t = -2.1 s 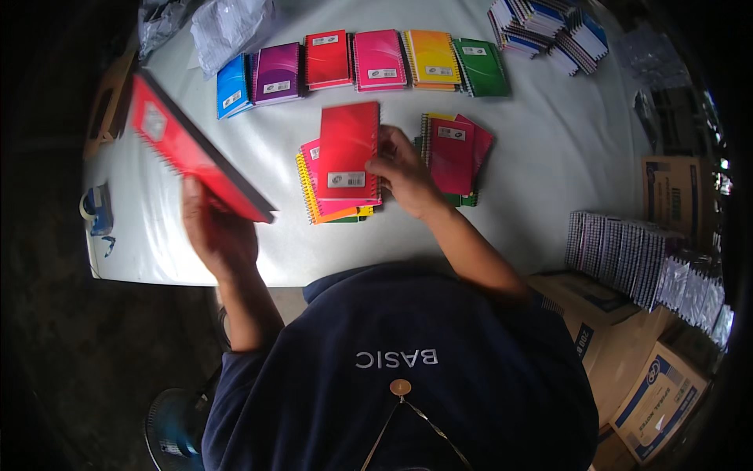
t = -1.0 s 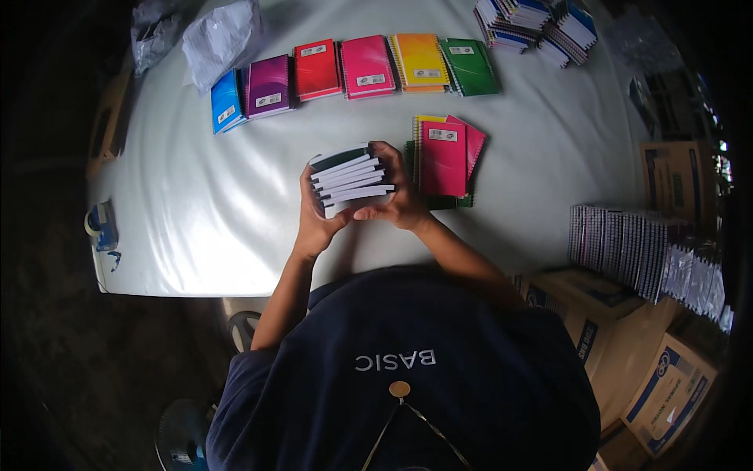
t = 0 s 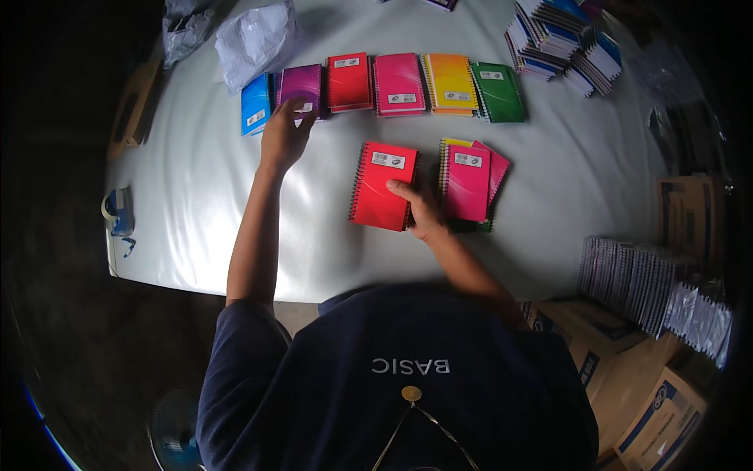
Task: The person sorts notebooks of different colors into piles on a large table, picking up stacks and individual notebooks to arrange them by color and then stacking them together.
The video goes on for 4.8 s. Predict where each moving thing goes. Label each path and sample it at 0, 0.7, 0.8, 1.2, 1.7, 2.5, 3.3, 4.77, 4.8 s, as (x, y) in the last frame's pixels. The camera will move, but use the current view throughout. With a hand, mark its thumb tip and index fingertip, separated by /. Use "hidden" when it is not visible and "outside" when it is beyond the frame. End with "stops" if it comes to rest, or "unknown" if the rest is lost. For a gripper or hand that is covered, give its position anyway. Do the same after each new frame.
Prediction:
red-topped stack of notebooks: (384, 186) (329, 193) (306, 200) (313, 197) stops
mixed-color stack of notebooks: (469, 184) (469, 184) (469, 184) (459, 183) (468, 192) (512, 211) (467, 201) (467, 212) (466, 217)
left hand: (312, 111)/(302, 99) (305, 179)/(319, 185) (290, 189)/(295, 197) (452, 190)/(420, 160) (446, 208)/(447, 162) (493, 214)/(492, 186) (301, 116)/(303, 85) (440, 229)/(453, 190) (434, 228)/(454, 194)
right hand: (391, 182)/(387, 167) (359, 186)/(374, 164) (433, 171)/(464, 145) (460, 187)/(481, 177) (454, 208)/(477, 177) (498, 218)/(510, 194) (472, 199)/(469, 185) (506, 226)/(477, 166) (523, 230)/(475, 165)

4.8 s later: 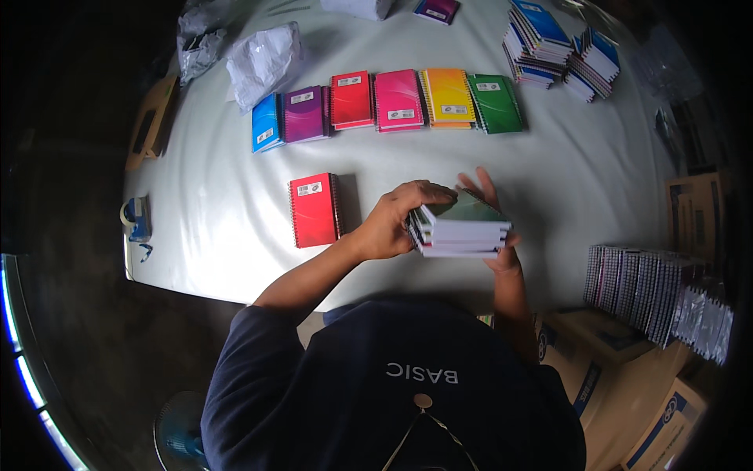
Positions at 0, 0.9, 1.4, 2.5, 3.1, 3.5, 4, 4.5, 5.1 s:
mixed-color stack of notebooks: (461, 226) (453, 220) (446, 215) (441, 206) (447, 196) (451, 198) (484, 212) (511, 228) (511, 228)
pink spiral notebook: (399, 99) (399, 99) (408, 106) (437, 220) (447, 196) (451, 198) (484, 212) (511, 228) (511, 228)
purple spiral notebook: hidden hidden hidden (312, 112) (313, 110) (320, 87) (415, 141) (475, 188) (452, 191)
purple spiral notebook: hidden hidden hidden hidden hidden (332, 134) (381, 150) (402, 168) (389, 189)
left hand: (431, 238)/(449, 203) (365, 131)/(358, 103) (403, 119)/(401, 109) (433, 233)/(429, 192) (310, 138)/(311, 127) (313, 119)/(306, 115) (410, 176)/(400, 163) (427, 172)/(433, 160) (417, 188)/(418, 167)
right hand: (519, 238)/(475, 175) (467, 212)/(454, 206) (463, 204)/(450, 200) (430, 229)/(447, 189) (453, 200)/(453, 186) (460, 200)/(459, 187) (488, 214)/(490, 204) (506, 196)/(516, 177) (445, 183)/(434, 161)

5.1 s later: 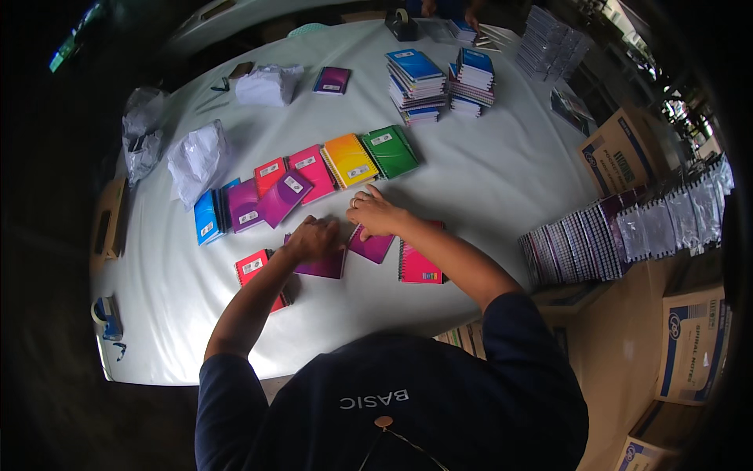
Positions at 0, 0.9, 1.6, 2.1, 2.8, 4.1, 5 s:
purple spiral notebook: (372, 240) (356, 213) (347, 207) (388, 291) (362, 245) (424, 186) (428, 248)
purple spiral notebook: (318, 256) (319, 249) (303, 267) (303, 285) (305, 265) (316, 234) (316, 234)
left hand: (341, 247)/(337, 229) (333, 213)/(326, 216) (318, 219)/(332, 234) (329, 274)/(321, 260) (319, 262)/(307, 248) (383, 207)/(381, 183) (421, 258)/(385, 230)
right hand: (364, 236)/(350, 220) (347, 223)/(344, 215) (334, 225)/(328, 214) (353, 284)/(323, 262) (347, 253)/(345, 239) (452, 218)/(468, 209) (437, 252)/(438, 236)

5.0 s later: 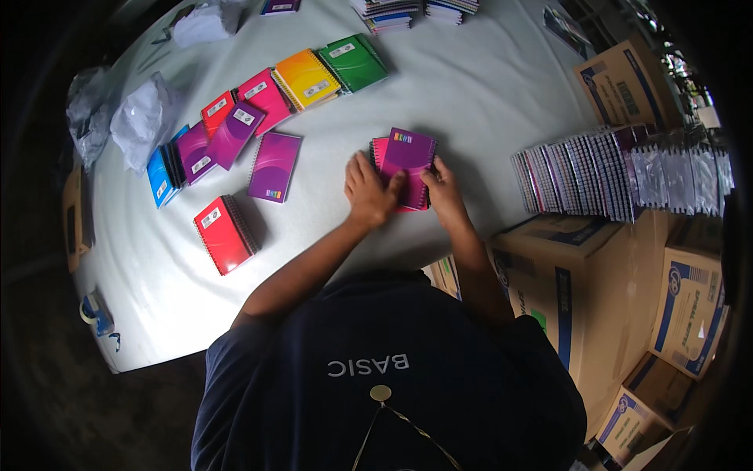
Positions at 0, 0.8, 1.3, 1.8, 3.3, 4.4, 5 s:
mixed-color stack of notebooks: (400, 175) (384, 195) (389, 211) (391, 188) (363, 176) (432, 213) (396, 182)
purple spiral notebook: (408, 167) (385, 213) (391, 206) (396, 187) (365, 176) hidden hidden
blue spiral notebook: (161, 177) (161, 177) (161, 177) (161, 177) (161, 167) (339, 159) (349, 193)
left hand: (401, 179)/(357, 150) (374, 219)/(361, 167) (369, 214)/(371, 191) (346, 164)/(353, 137) (178, 168)/(161, 175) (303, 198)/(288, 162) (333, 241)/(350, 198)
right hand: (420, 172)/(420, 153) (376, 215)/(385, 181) (395, 195)/(410, 175) (404, 174)/(388, 168) (371, 170)/(359, 162) (440, 182)/(415, 172) (403, 164)/(373, 162)

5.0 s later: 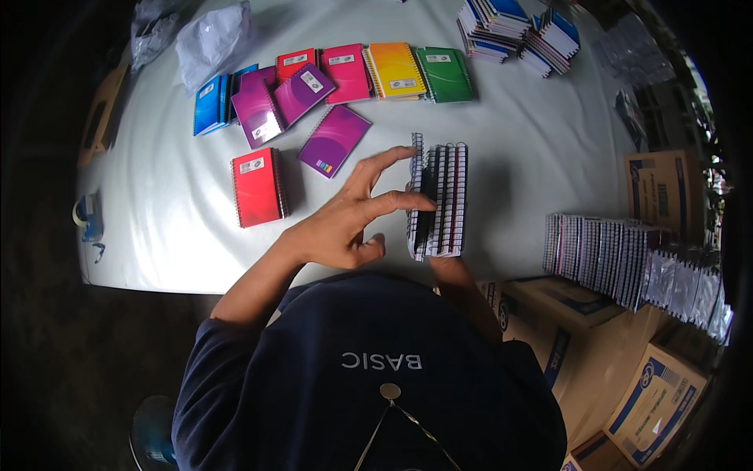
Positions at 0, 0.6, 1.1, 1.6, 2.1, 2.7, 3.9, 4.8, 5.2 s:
mixed-color stack of notebooks: (444, 200) (463, 227) (436, 231) (399, 221) (405, 209) (411, 197) (421, 200) outside outside
purple spiral notebook: (334, 141) (334, 141) (334, 141) (334, 141) (334, 141) (334, 141) (334, 141) (334, 141) (346, 130)
purple spiral notebook: (256, 114) (256, 114) (256, 114) (256, 114) (259, 99) (399, 182) hidden hidden hidden
blue spiral notebook: (416, 197) (381, 164) (346, 155) (375, 149) (405, 188) (430, 150) hidden outside outside
left hand: (384, 237)/(419, 203) (354, 130)/(365, 115) (266, 142)/(319, 100) (348, 163)/(354, 144) (272, 103)/(249, 94) (383, 189)/(366, 156) (397, 231)/(394, 182) (376, 44)/outside (348, 155)/(325, 118)
right hand: (456, 186)/(433, 173) (473, 242)/(449, 196) (432, 258)/(432, 231) (396, 241)/(396, 211) (401, 227)/(435, 187) (428, 185)/(424, 172) (394, 229)/(416, 188) outside outside

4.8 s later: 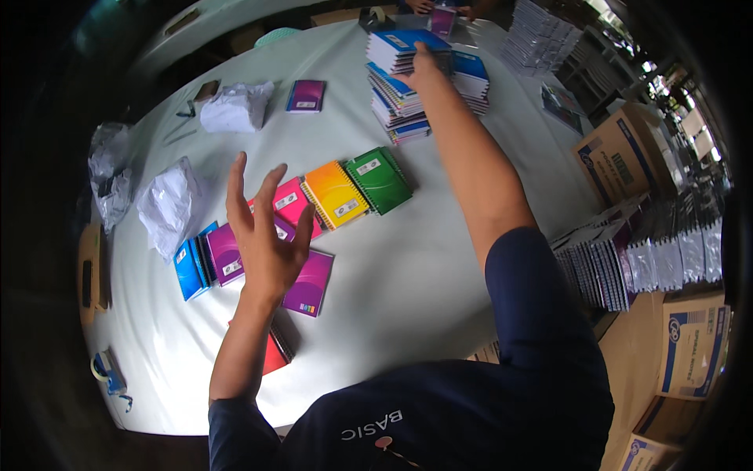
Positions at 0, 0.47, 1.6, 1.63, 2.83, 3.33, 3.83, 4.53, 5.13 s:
red-topped stack of notebooks: (272, 349) (272, 349) (258, 344) (262, 345) (312, 339) (343, 310) (371, 300) (423, 295) (397, 295)
mixed-color stack of notebooks: (407, 52) (379, 72) (365, 106) (365, 106) (365, 106) (365, 106) hidden hidden hidden
purple spiral notebook: (307, 283) (308, 271) (342, 303) (342, 303) (342, 303) (342, 303) (342, 303) hidden hidden
purple spiral notebook: (273, 235) (273, 235) (273, 235) (273, 235) (273, 235) (256, 248) (210, 257) (221, 257) (237, 264)
blue spiral notebook: (412, 41) (386, 58) (387, 64) (387, 64) hidden hidden hidden hidden hidden
yellow spiral notebook: (335, 194) (335, 194) (335, 194) (335, 194) (335, 194) (335, 194) (335, 194) (335, 194) (366, 260)
left hand: (297, 209)/(273, 167) (319, 290)/(287, 265) (256, 331)/(233, 332) (262, 333)/(235, 331) (328, 351)/(298, 324) (251, 260)/(217, 259) (223, 283)/(222, 266) (213, 255)/(187, 246) (360, 297)/(372, 280)
right hand: (410, 41)/(410, 55) (410, 50)/(405, 67) (333, 330)/(327, 312) (319, 330)/(317, 310) (318, 356)/(310, 315) (351, 303)/(344, 289) (379, 297)/(372, 284) (439, 293)/(427, 281) (421, 281)/(403, 274)

